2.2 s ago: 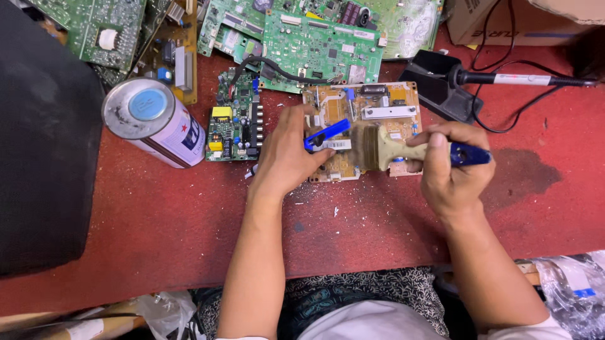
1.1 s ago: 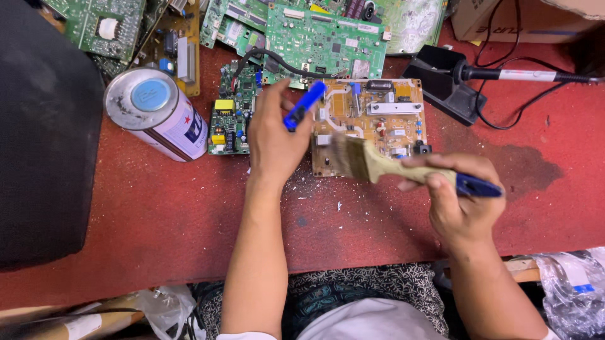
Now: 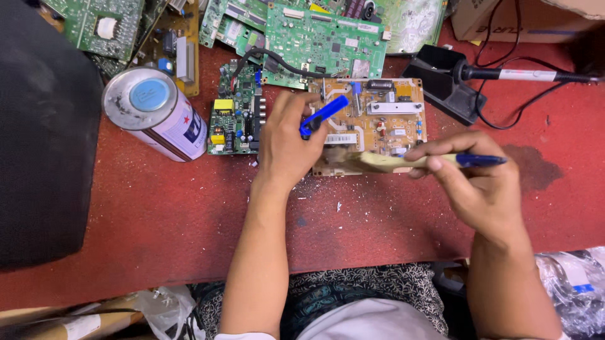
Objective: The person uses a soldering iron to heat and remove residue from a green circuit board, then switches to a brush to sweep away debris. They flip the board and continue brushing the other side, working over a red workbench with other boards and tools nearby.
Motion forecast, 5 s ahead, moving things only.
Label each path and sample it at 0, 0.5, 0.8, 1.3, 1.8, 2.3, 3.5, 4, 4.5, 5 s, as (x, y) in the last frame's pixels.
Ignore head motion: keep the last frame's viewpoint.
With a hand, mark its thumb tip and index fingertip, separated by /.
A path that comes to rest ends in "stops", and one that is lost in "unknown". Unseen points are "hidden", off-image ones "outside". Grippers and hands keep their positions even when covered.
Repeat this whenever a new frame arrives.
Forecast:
paintbrush with cream and blue handle: (411, 161) (400, 161) (428, 158) (434, 160) (433, 128) (459, 123) (515, 113) (494, 94) (517, 133) (483, 109)
blue desoldering pump: (306, 127) (300, 126) (307, 128) (320, 140) (320, 141) (321, 143) stops
left hand: (324, 124)/(316, 98) (319, 117)/(310, 99) (326, 125)/(318, 103) (341, 148)/(330, 134) (341, 149)/(328, 141) stops
right hand: (430, 159)/(436, 154) (412, 164)/(420, 154) (445, 141)/(447, 144) (456, 151)/(457, 153) (442, 147)/(439, 135) (479, 137)/(475, 131) (551, 105)/(544, 109) (521, 83)/(514, 90) (553, 113)/(550, 122) (519, 97)/(526, 99)

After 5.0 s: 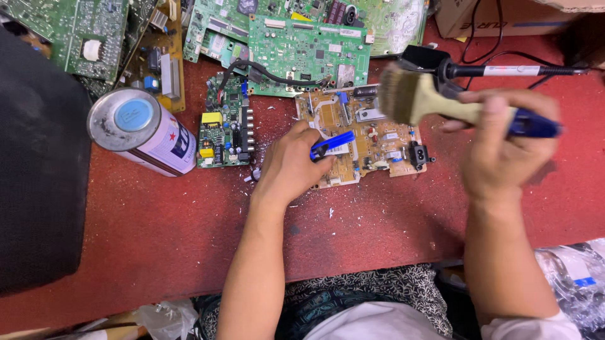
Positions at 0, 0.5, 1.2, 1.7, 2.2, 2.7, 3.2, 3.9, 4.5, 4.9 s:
paintbrush with cream and blue handle: (463, 111) (386, 96) (339, 103) (355, 123) (369, 120) (359, 108) (318, 109) (342, 116) (410, 123) (403, 138)
orange-brown circuit board: (360, 133) (361, 137) (360, 139) (360, 141) (359, 142) (359, 142) (348, 150) (353, 149) (359, 147) (361, 146)
blue desoldering pump: (314, 151) (315, 153) (298, 146) (283, 134) (278, 130) (272, 129) (273, 128) (274, 129) (313, 148) (320, 155)
left hand: (332, 160)/(321, 146) (333, 163)/(321, 150) (324, 160)/(306, 135) (298, 139)/(284, 116) (289, 123)/(280, 112) (279, 117)/(271, 109) (281, 119)/(273, 110) (282, 119)/(275, 112) (336, 151)/(320, 144) (335, 166)/(327, 151)
right hand: (497, 98)/(505, 99) (401, 81)/(398, 85) (346, 95)/(347, 92) (368, 106)/(366, 109) (387, 103)/(383, 108) (376, 90)/(373, 90) (325, 96)/(324, 94) (351, 91)/(346, 102) (430, 100)/(428, 103) (415, 126)/(414, 128)

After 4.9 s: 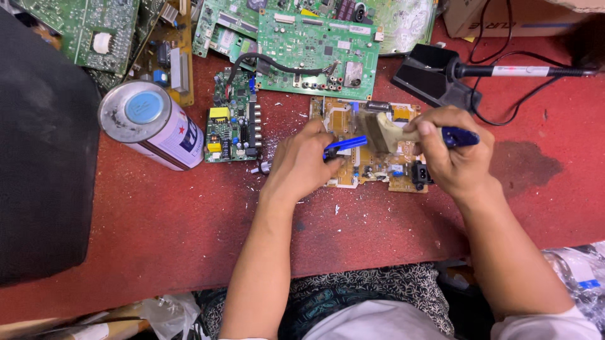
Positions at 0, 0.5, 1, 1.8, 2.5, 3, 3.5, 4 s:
paintbrush with cream and blue handle: (411, 135) (462, 126) (440, 112) (425, 120) (463, 152) (479, 146) (491, 144) (469, 158)
orange-brown circuit board: (368, 144) (373, 130) (353, 106) stops
blue desoldering pump: (326, 152) (334, 150) (321, 135) stops
left hand: (342, 163)/(333, 148) (342, 157)/(342, 145) (331, 147)/(324, 130) (332, 142)/(321, 126) (331, 142)/(321, 123) stops
right hand: (424, 123)/(423, 125) (495, 111)/(493, 112) (467, 117)/(466, 117) (450, 118)/(448, 120) (499, 144)/(499, 147) (507, 145)/(507, 149) (524, 150)/(527, 148) (502, 150)/(501, 154)

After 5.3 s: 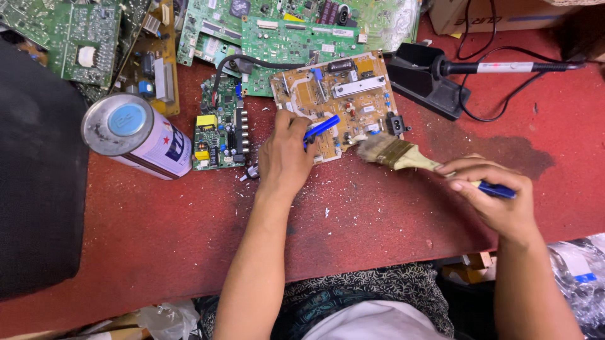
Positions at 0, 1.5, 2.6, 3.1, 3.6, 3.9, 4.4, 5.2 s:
paintbrush with cream and blue handle: (435, 167) (442, 92) (345, 75) (347, 68) (354, 82) (405, 75) (416, 40) (438, 106)
right hand: (451, 187)/(451, 184) (458, 100)/(458, 99) (353, 55)/(359, 64) (355, 36)/(362, 46) (359, 47)/(365, 58) (425, 38)/(422, 48) (434, 30)/(431, 34) (464, 89)/(456, 96)

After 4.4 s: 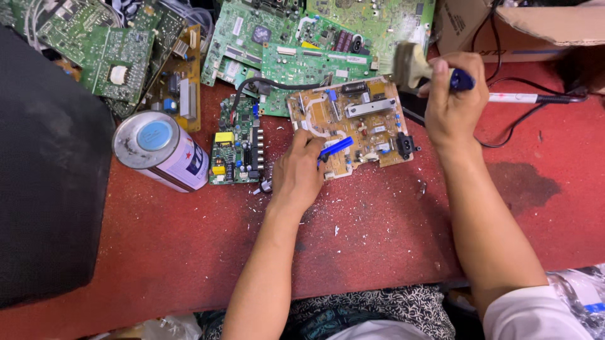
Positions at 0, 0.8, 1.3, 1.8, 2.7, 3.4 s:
paintbrush with cream and blue handle: (427, 72) (448, 133) (389, 135) (358, 126) (390, 168) (367, 163)
blue desoldering pump: (319, 156) (317, 157) (280, 155) (267, 141) (253, 138) (246, 136)
left hand: (323, 165)/(322, 142) (322, 165)/(320, 139) (287, 151)/(292, 127) (256, 136)/(281, 133) (246, 131)/(256, 122) (268, 128)/(266, 122)
right hand: (445, 63)/(442, 67) (473, 118)/(465, 124) (401, 131)/(397, 132) (367, 130)/(367, 125) (415, 185)/(409, 179) (376, 164)/(379, 170)

